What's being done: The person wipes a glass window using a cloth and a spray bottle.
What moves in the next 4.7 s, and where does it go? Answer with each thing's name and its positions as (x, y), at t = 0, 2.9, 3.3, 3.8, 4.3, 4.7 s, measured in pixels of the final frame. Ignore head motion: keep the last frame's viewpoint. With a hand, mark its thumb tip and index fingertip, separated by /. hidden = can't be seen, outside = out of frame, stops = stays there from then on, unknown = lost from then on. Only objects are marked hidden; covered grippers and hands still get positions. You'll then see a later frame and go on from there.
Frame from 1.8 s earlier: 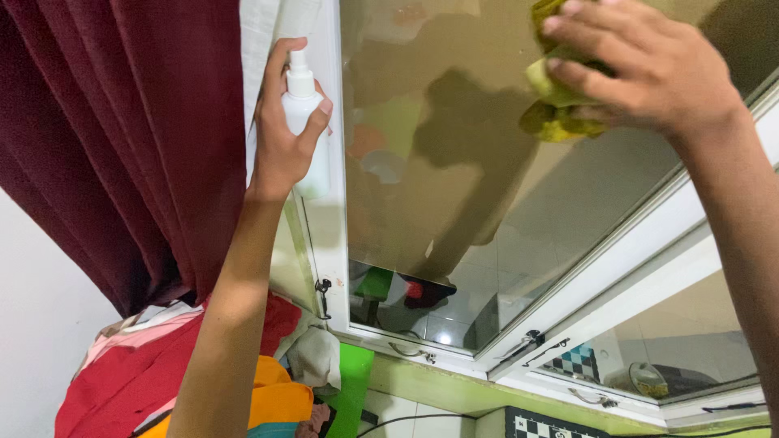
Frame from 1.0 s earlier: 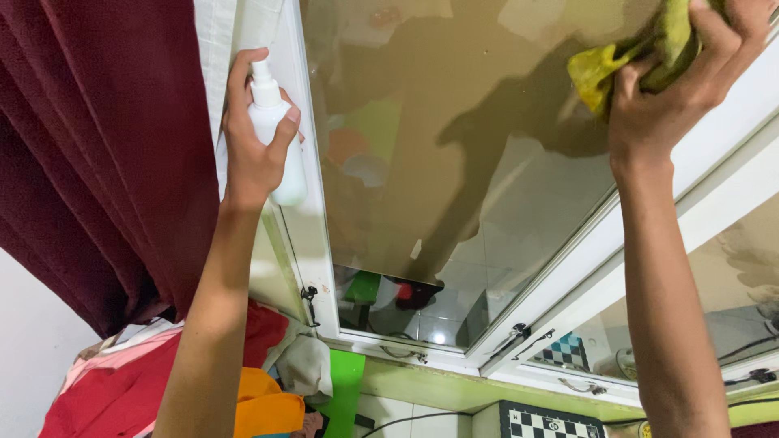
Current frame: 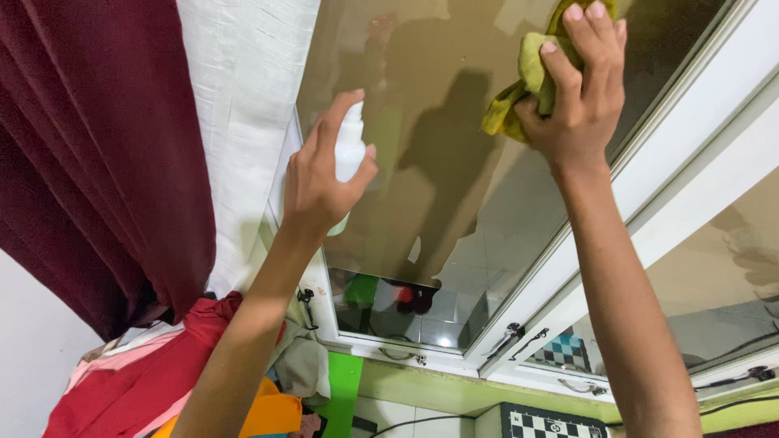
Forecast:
white spray bottle: (346, 158) (252, 27) (249, 37) (255, 32) (266, 31) (262, 34)
yellow-green cloth: (536, 75) outside (497, 17) (641, 13) (606, 26) (532, 115)
sheer white curtain: (243, 109) (243, 153) (241, 152) (251, 154) (256, 151) (248, 161)
left hand: (368, 151)/(351, 94) outside outside outside outside outside
right hand: (550, 89)/(552, 46) (478, 1)/outside (494, 39)/outside (648, 52)/outside (607, 44)/outside (523, 133)/(517, 121)

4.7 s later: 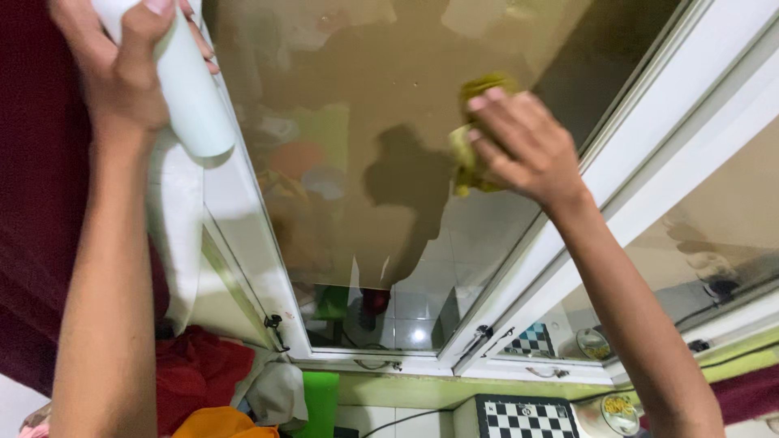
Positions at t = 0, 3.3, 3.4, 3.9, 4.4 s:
white spray bottle: (177, 67) (165, 65) (166, 67) (155, 67) (156, 64)
yellow-green cloth: (484, 134) (304, 58) (336, 61) (315, 43) (294, 26)
sheer white curtain: (177, 207) (149, 199) (148, 203) (141, 195) (137, 196)
left hand: (157, 12)/outside (138, 9)/outside (138, 7)/outside (135, 5)/outside (128, 2)/outside
right hand: (478, 151)/(469, 142) (324, 66)/(293, 8) (357, 73)/(329, 20) unknown

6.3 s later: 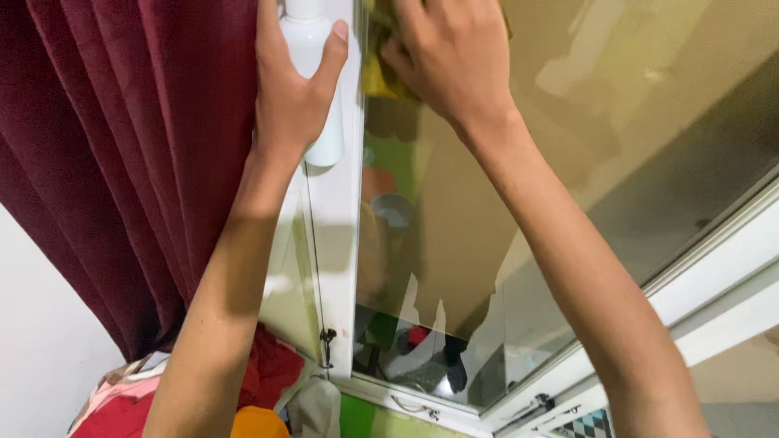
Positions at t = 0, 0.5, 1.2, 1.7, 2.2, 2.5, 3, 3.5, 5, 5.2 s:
white spray bottle: (314, 79) (320, 78) (316, 84) (319, 94) (312, 91) (314, 104) (310, 171) (311, 173) (326, 168) (328, 167)
yellow-green cloth: (392, 51) (402, 62) (415, 77) (413, 196) (432, 79) (395, 112) (396, 201) (427, 226) (453, 256) (492, 264)
sheer white curtain: hidden hidden hidden hidden hidden hidden (293, 81) (295, 84) (288, 98) (289, 106)
left hand: (343, 32)/outside (349, 26)/outside (345, 52)/outside (351, 64)/outside (343, 59)/outside (340, 75)/(305, 19) (339, 161)/(325, 104) (340, 166)/(328, 110) (350, 153)/(332, 105) (350, 155)/(333, 105)

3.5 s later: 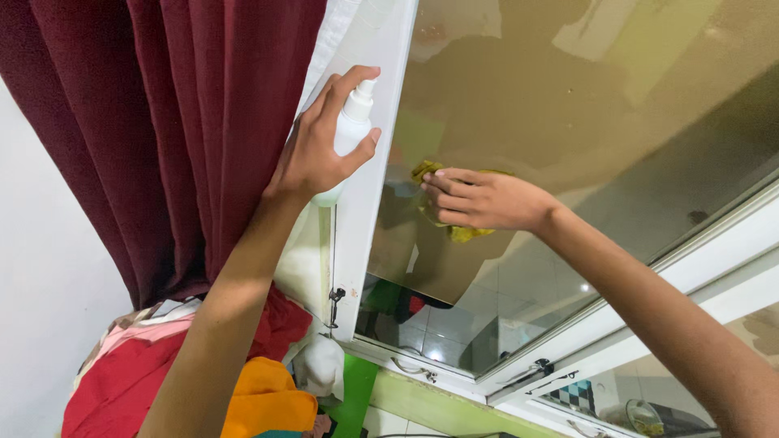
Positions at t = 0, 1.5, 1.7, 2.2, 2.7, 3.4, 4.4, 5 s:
white spray bottle: (346, 140) (362, 136) (363, 135) (389, 182) (431, 285) (431, 292) (432, 306) (413, 307)
yellow-green cloth: (453, 204) (473, 236) (512, 247) (592, 275) (577, 304) (622, 272) (541, 315) (543, 297)
sheer white curtain: (331, 43) (323, 57) (323, 67) (347, 97) (350, 142) stops
left hand: (375, 135)/(371, 71) (385, 121)/(375, 67) (384, 124)/(376, 66) (408, 167)/(401, 116) (448, 264)/(434, 227) (447, 275)/(433, 243) (447, 292)/(434, 261) (429, 288)/(414, 258)
right hand: (459, 207)/(445, 197) (474, 242)/(467, 233) (510, 249)/(507, 243) (587, 277)/(599, 270) (559, 314)/(597, 294) (605, 284)/(654, 266) (543, 312)/(563, 324) (534, 304)/(571, 297)

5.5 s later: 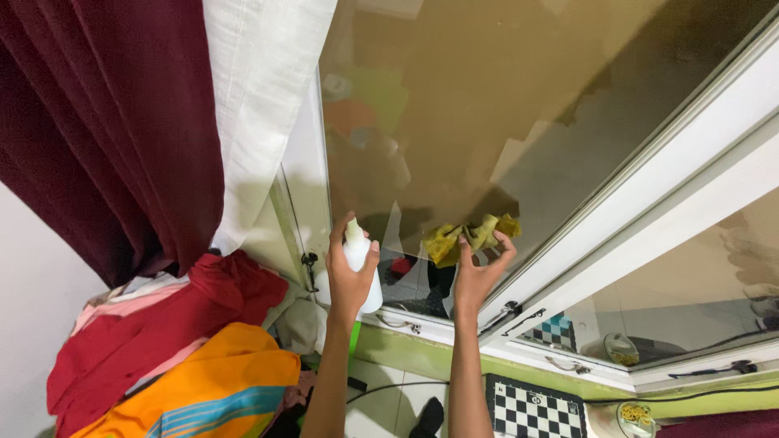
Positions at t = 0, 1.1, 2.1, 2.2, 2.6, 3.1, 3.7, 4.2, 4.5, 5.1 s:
white spray bottle: (362, 264) (312, 256) (412, 220) (415, 217) (424, 210) (470, 243) (515, 301) (536, 270) (537, 267) (531, 260)
yellow-green cloth: (472, 237) (430, 187) (425, 161) (430, 162) (435, 166) (448, 176) (404, 200) (449, 173) (413, 173) (392, 192)
left hand: (374, 246)/(353, 216) (329, 241)/(308, 210) (423, 202)/(393, 166) (426, 199)/(393, 163) (434, 198)/(402, 159) (439, 195)/(428, 158) (436, 190)/(402, 173) (480, 184)/(486, 162) (435, 176)/(396, 164) (412, 196)/(367, 187)
right hand: (463, 239)/(495, 234) (431, 202)/(431, 177) (430, 196)/(432, 167) (438, 210)/(440, 179) (415, 251)/(447, 193) (443, 258)/(501, 223) (499, 297)/(538, 278) (521, 268)/(562, 248) (523, 267)/(556, 247) (516, 260)/(552, 240)

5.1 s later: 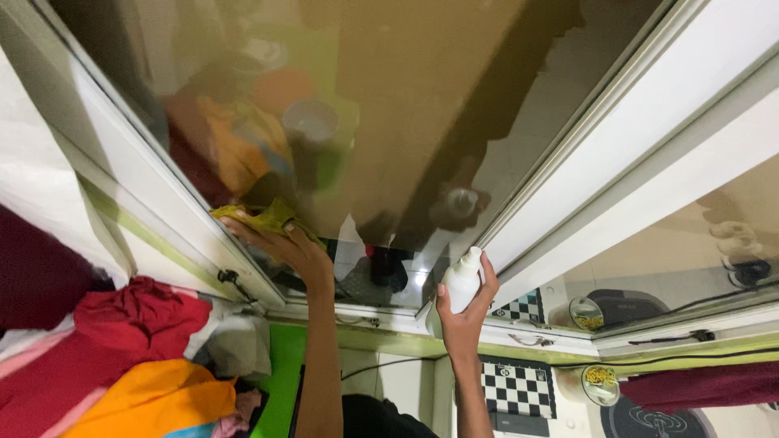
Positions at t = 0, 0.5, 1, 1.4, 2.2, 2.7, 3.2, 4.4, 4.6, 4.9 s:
white spray bottle: (459, 288) (434, 301) (435, 300) (456, 315) (464, 318) (487, 328) (473, 325) (466, 318) (457, 316) (453, 315)
yellow-green cloth: (265, 224) (294, 192) (260, 224) (267, 200) (438, 220) (416, 200) (276, 180) (315, 178) (259, 165) (280, 197)
left hand: (289, 228)/(234, 220) (339, 208)/(308, 171) (296, 228)/(254, 204) (302, 210)/(257, 179) (462, 238)/(489, 217) (449, 234)/(467, 200) (319, 193)/(276, 155) (362, 203)/(343, 162) (310, 188)/(272, 142) (316, 208)/(279, 173)
right hand: (441, 290)/(484, 260) (418, 297)/(461, 270) (418, 296)/(465, 270) (438, 309)/(486, 287) (455, 309)/(505, 294) (478, 319)/(529, 310) (461, 316)/(514, 302) (448, 307)/(503, 292) (440, 306)/(494, 289) (436, 306)/(487, 287)

